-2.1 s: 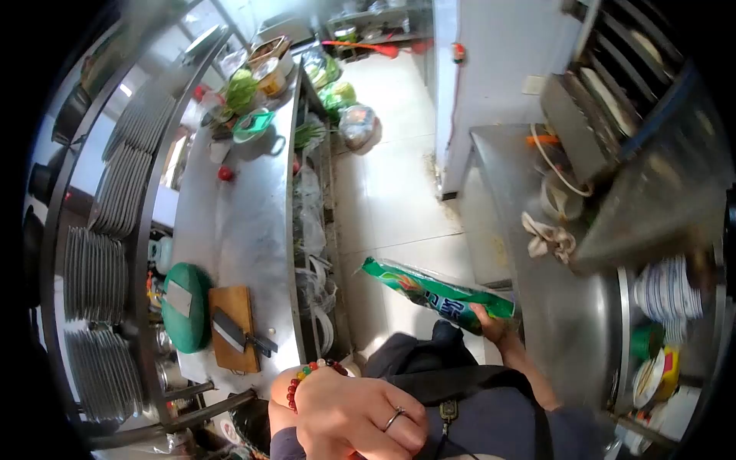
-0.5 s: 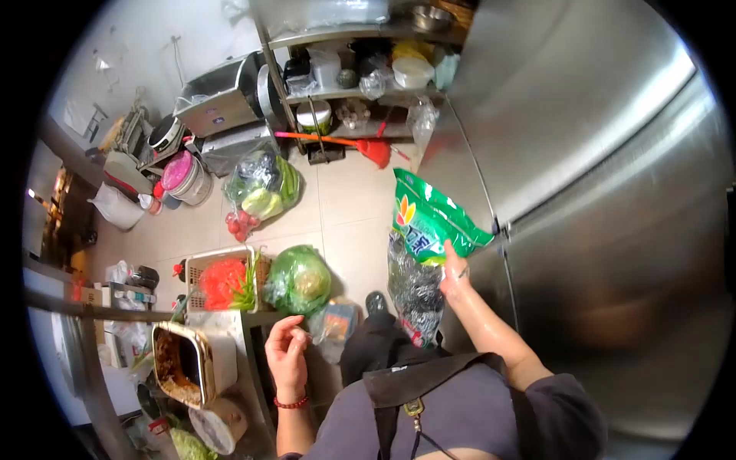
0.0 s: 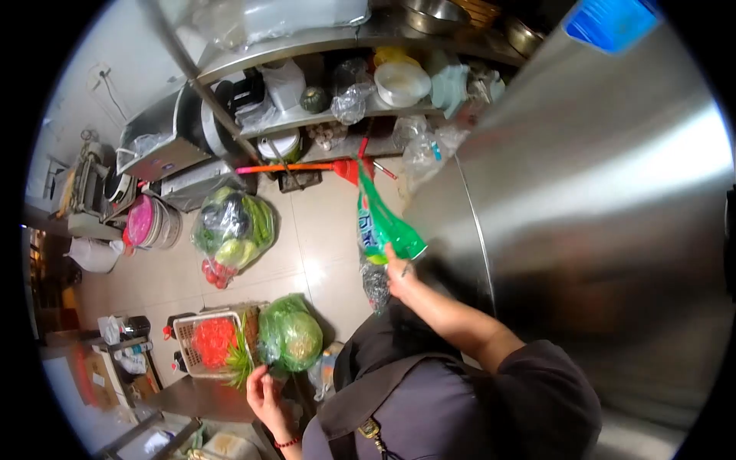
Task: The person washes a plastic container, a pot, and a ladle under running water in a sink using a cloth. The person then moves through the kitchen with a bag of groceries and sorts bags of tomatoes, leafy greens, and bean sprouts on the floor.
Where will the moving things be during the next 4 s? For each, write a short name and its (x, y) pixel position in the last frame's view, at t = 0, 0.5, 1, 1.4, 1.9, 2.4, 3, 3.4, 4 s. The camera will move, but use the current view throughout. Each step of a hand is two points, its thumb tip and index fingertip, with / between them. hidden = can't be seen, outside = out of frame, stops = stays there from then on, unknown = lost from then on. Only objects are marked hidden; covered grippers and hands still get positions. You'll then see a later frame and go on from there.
green pack of steel scourers: (378, 236) (416, 134) (479, 124) hidden hidden hidden hidden hidden hidden
clear bag of tomatoes: (216, 273) (216, 273) (216, 273) (216, 273) (216, 273) (216, 273) (212, 270) (225, 267) (223, 256)
left hand: (268, 377)/(264, 369) (272, 241)/(275, 237) (242, 229)/(242, 223) (326, 259)/(325, 255) (305, 327)/(299, 320) (248, 345)/(244, 342) (211, 277)/(210, 277) (220, 271)/(219, 272) (216, 279)/(219, 282)
right hand: (386, 244)/(393, 249) (431, 137)/(427, 148) (470, 106)/(471, 116) (458, 142)/(459, 150) (336, 164)/(338, 164) (220, 210)/(221, 209) (198, 264)/(200, 263) (211, 269)/(211, 265) (197, 252)/(198, 250)

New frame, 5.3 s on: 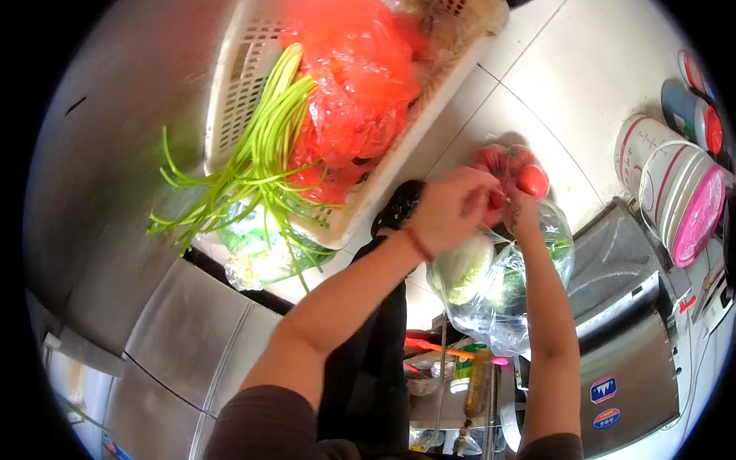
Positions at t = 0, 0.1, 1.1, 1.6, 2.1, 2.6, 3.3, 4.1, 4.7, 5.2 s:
clear bag of tomatoes: (512, 178) (504, 182) (373, 361) (233, 353) (163, 318) (109, 246) (89, 196) (59, 121) hidden hidden
left hand: (472, 194)/(480, 181) (332, 148)/(332, 126) (265, 386)/(264, 382) (225, 371)/(221, 365) (159, 340)/(158, 328) (112, 274)/(111, 265) (84, 221)/(85, 212) (56, 149)/(55, 142) unknown
right hand: (502, 197)/(506, 196) (496, 197)/(504, 199) (365, 418)/(359, 429) (219, 387)/(214, 391) (142, 357)/(141, 356) (90, 285)/(87, 287) (69, 219)/(68, 219) unknown

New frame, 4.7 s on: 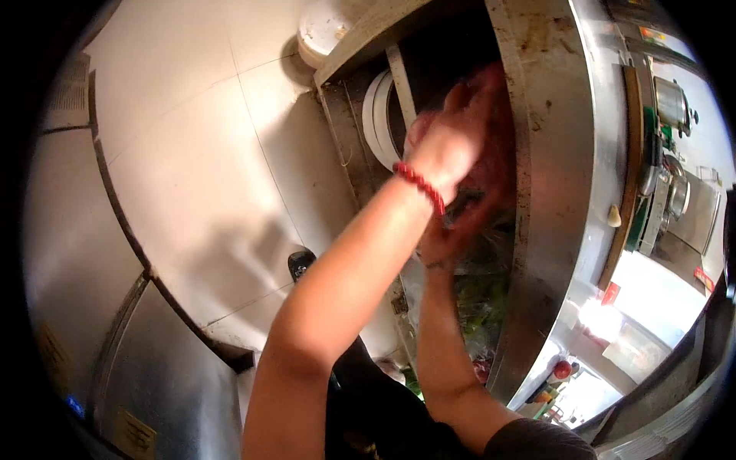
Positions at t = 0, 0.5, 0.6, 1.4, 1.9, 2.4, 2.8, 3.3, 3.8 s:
clear bag of tomatoes: (474, 132) (470, 101) hidden hidden hidden hidden hidden hidden hidden
clear bag of leafy greens: (466, 247) (466, 247) (466, 247) (418, 371) (629, 429) (588, 359) stops
clear bag of green peppers: (481, 305) (481, 305) (481, 305) (481, 305) (481, 305) (481, 305) (473, 301) (430, 330) (381, 433)
left hand: (485, 92)/(483, 90) (250, 300)/(266, 285) (254, 331)/(269, 318) (268, 349)/(282, 324) outside (361, 411)/(364, 393) (340, 388)/(342, 376) (369, 355)/(373, 345) outside/(406, 438)
right hand: (433, 200)/(497, 190) (434, 108)/(516, 103) (424, 139)/(500, 124) (461, 419)/(451, 409) outside/(581, 454) (444, 414)/(467, 405) (462, 315)/(491, 311) (437, 387)/(440, 371) outside

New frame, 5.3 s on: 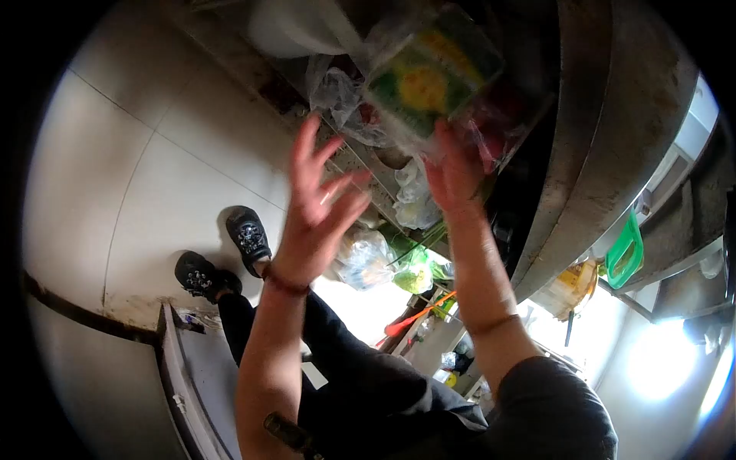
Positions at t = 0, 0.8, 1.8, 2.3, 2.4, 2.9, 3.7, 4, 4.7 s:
bagged green and yellow package: (431, 78) (429, 85) (429, 85) (429, 85) (429, 85) (429, 85) (450, 88) (453, 99) (444, 74)
clear bag of tomatoes: (495, 127) (474, 141) outside (701, 151) (673, 110) (690, 103) stops
left hand: (355, 185)/(313, 122) (332, 187)/(319, 160) outside/(209, 436) (689, 364)/(656, 284) (645, 372)/(602, 272) (215, 244)/(233, 203) (107, 252)/(126, 227) (119, 249)/(137, 227) (150, 258)/(160, 238)
right hand: (452, 126)/(447, 116) (508, 172)/(512, 160) outside unknown

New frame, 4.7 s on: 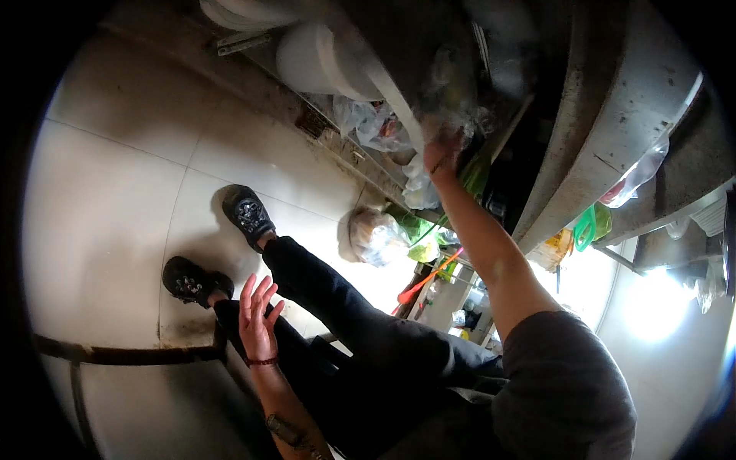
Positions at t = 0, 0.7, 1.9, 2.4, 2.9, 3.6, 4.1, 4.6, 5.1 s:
bagged green and yellow package: (449, 98) (469, 122) (469, 122) (469, 122) hidden hidden hidden hidden hidden
bunch of large green onions: (477, 170) (477, 170) (484, 181) (490, 189) (471, 254) (633, 238) (607, 171) (606, 209) (606, 209)
left hand: (256, 297)/(252, 277) (271, 299)/(266, 280) (334, 275)/(326, 263) (334, 297)/(323, 282) (370, 365)/(357, 351) (433, 433)/(409, 422) (474, 449)/(455, 417) (452, 349)/(436, 331) (446, 338)/(441, 329)
right hand: (448, 130)/(446, 113) (467, 235)/(487, 231) (493, 140)/(510, 140) (492, 157)/(510, 157) (475, 287)/(484, 269) (636, 288)/(635, 261) (632, 155)/(628, 157) (489, 382)/(483, 371) (443, 356)/(441, 351)

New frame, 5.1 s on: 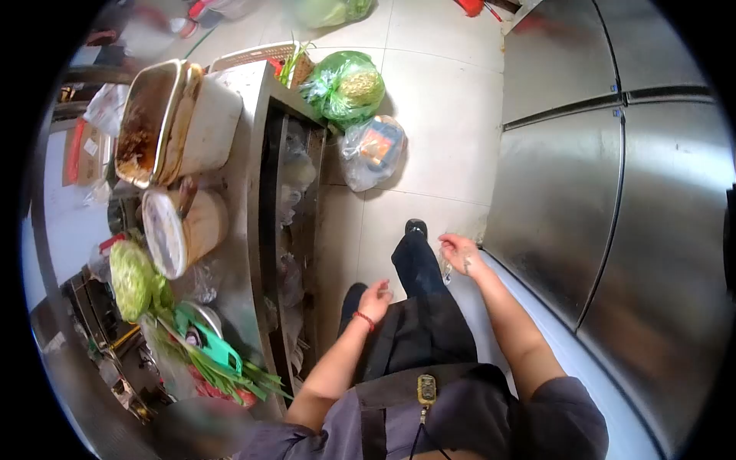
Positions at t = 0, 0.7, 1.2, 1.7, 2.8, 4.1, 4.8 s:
large green bag of vegetables: (345, 89) (345, 89) (345, 89) (345, 89) (328, 61) (292, 34) (343, 72)
clear bag of dark green vegetables: hidden hidden hidden hidden (321, 71) (346, 1) (396, 19)
left hand: (389, 293)/(387, 282) (351, 179)/(352, 177) (382, 163)/(383, 160) (356, 139)/(355, 139) (331, 97)/(333, 96) outside (335, 83)/(322, 90)
right hand: (444, 250)/(441, 240) (364, 171)/(361, 171) (376, 155)/(380, 149) (473, 88)/(470, 90) (352, 25)/(355, 25) outside (407, 5)/(405, 6)

